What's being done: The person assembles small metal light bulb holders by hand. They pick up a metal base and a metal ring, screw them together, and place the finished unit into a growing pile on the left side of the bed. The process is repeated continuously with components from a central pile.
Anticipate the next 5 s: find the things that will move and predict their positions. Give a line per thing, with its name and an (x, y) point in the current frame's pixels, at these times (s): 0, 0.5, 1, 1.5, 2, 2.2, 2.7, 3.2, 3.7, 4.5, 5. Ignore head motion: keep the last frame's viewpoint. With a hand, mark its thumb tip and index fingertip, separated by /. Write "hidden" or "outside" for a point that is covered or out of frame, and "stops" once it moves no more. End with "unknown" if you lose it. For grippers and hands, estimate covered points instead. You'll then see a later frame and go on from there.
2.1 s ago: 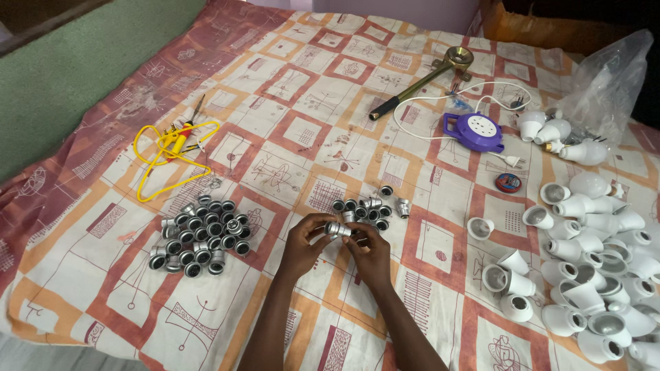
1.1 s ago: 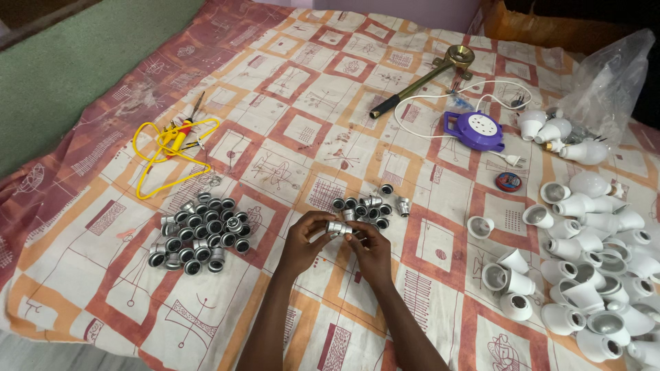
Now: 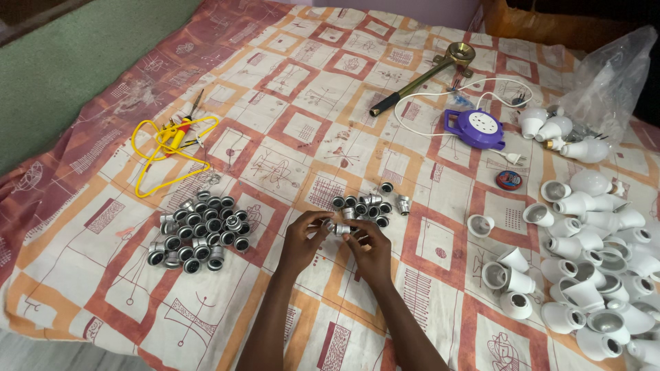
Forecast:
left hand: (330, 226)/(329, 213) (336, 239)/(335, 214) (340, 248)/(338, 217) (337, 248)/(335, 213) (335, 249)/(335, 214) (333, 249)/(335, 214) (334, 250)/(335, 213) (334, 249)/(336, 213) (334, 250)/(335, 214) (337, 249)/(336, 213) (336, 239)/(333, 209)

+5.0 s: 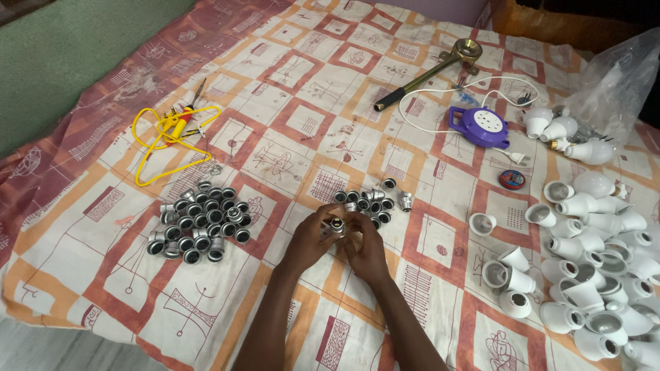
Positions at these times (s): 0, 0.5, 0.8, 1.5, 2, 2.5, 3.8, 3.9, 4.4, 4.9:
silver metal bulb holder: (336, 225) (315, 210) (267, 201) (257, 199) (249, 198) (249, 198) hidden hidden hidden hidden
left hand: (339, 235)/(337, 205) (319, 215)/(314, 200) (273, 200)/(283, 198) (271, 204)/(255, 192) (339, 235)/(341, 217) (277, 211)/(280, 201) (246, 229)/(250, 216) (241, 227)/(248, 213) (279, 218)/(279, 199) (253, 208)/(245, 201)
right hand: (347, 240)/(350, 213) (338, 237)/(347, 215) (339, 236)/(347, 216) (339, 236)/(345, 218) (338, 238)/(347, 218) (340, 236)/(347, 221) (345, 238)/(347, 229) stops

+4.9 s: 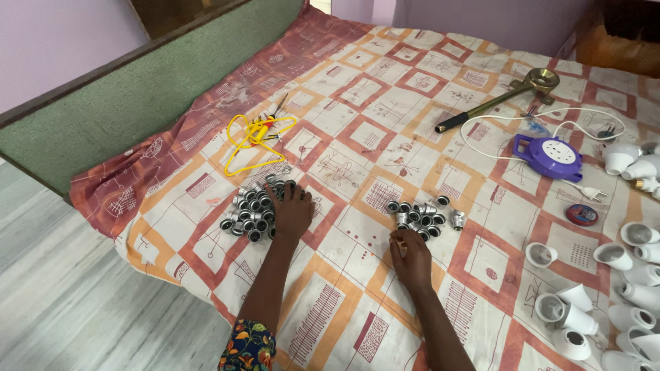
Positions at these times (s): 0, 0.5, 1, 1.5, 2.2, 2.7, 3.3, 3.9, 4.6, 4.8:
silver metal bulb holder: hidden hidden hidden hidden (387, 215) (390, 214) (382, 210) (307, 214) (300, 217) (300, 217)
silver metal bulb holder: hidden hidden hidden (400, 229) (399, 223) (409, 224) (406, 220) (403, 236) (365, 242) (354, 231)
left hand: (312, 204)/(307, 197) (312, 198)/(299, 187) (316, 198)/(305, 187) (399, 236)/(402, 214) (391, 223)/(388, 208) (388, 225)/(396, 211) (383, 223)/(387, 208) (316, 223)/(316, 209) (362, 251)/(363, 236) (350, 239)/(349, 226)
right hand: (392, 240)/(394, 235) (393, 239)/(395, 234) (404, 235)/(405, 230) (409, 236)/(417, 219) (403, 236)/(404, 226) (401, 238)/(396, 223) (397, 235)/(401, 230) (397, 243)/(402, 237) (374, 252)/(373, 241) (394, 243)/(398, 225)

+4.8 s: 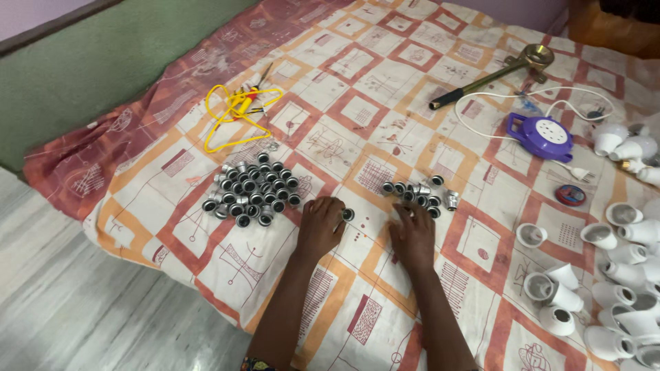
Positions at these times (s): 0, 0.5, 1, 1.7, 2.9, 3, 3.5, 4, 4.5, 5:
silver metal bulb holder: (348, 214) (328, 205) (316, 202) (300, 198) (299, 208) (299, 208) (297, 201) hidden hidden hidden
silver metal bulb holder: (406, 218) (400, 209) (400, 210) (377, 217) hidden hidden hidden hidden (367, 228) (357, 225)
left hand: (343, 223)/(342, 210) (336, 213)/(334, 206) (308, 203)/(305, 197) (356, 226)/(358, 205) (306, 207)/(299, 191) (304, 207)/(296, 189) (300, 206)/(298, 195) (303, 206)/(299, 191) (356, 243)/(362, 220) (347, 230)/(347, 220)
right hand: (388, 227)/(393, 208) (395, 226)/(396, 215) (397, 226)/(397, 214) (382, 230)/(380, 218) (383, 229)/(386, 219) (384, 229)/(387, 219) (385, 229)/(388, 220) (391, 226)/(389, 219) (366, 236)/(375, 221) (388, 225)/(394, 211)

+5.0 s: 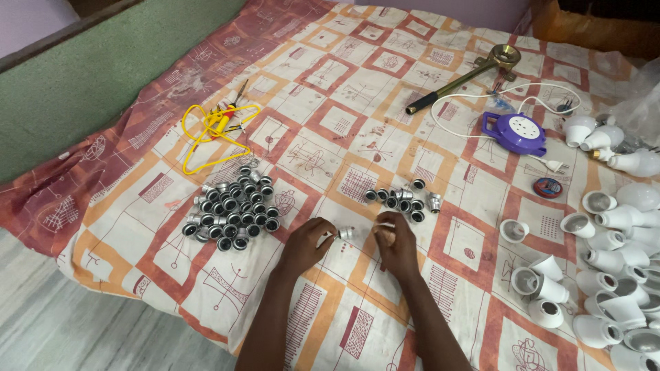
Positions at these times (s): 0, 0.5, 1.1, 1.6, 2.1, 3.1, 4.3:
silver metal bulb holder: (345, 234) (333, 239) (301, 221) (274, 205) (270, 224) (270, 224) hidden
silver metal bulb holder: (417, 216) (420, 215) (418, 215) (389, 226) (358, 239) (328, 239) (280, 210)
silver metal bulb holder: hidden hidden hidden (402, 206) (402, 206) (396, 214) (356, 244)
left hand: (335, 240)/(334, 230) (338, 246)/(339, 230) (292, 213)/(291, 202) (310, 218)/(308, 207) (345, 247)/(353, 232) (336, 243)/(329, 237) (345, 247)/(347, 222)
right hand: (376, 232)/(382, 217) (399, 226)/(412, 209) (398, 228)/(410, 210) (403, 227)/(405, 215) (353, 247)/(360, 227) (394, 227)/(401, 209) (361, 242)/(363, 231)

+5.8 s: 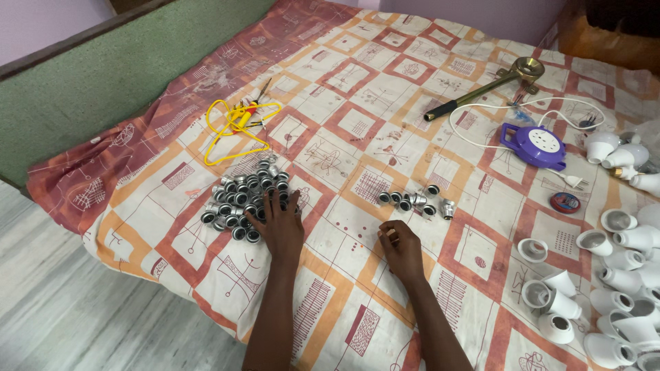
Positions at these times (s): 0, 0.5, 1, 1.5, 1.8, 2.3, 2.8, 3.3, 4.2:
silver metal bulb holder: (404, 206) (404, 206) (404, 206) (400, 217) (400, 217) (400, 219) (399, 221) (397, 218) (409, 210)
silver metal bulb holder: (395, 197) (395, 197) (395, 197) (395, 197) (395, 197) (391, 210) (393, 208) (396, 206) hidden
left hand: (297, 216)/(295, 194) (297, 215)/(290, 192) (327, 219)/(322, 201) (376, 223)/(380, 204) (387, 224)/(393, 198) (379, 218)/(384, 209) (386, 222)/(397, 200) (387, 221)/(390, 213) (401, 217)/(401, 204)
right hand: (381, 233)/(382, 228) (389, 230)/(392, 226) (393, 233)/(400, 214) (393, 232)/(400, 216) (394, 231)/(399, 215) (396, 229)/(399, 219) (392, 229)/(399, 220) (393, 229)/(395, 221) (402, 223)/(410, 204)

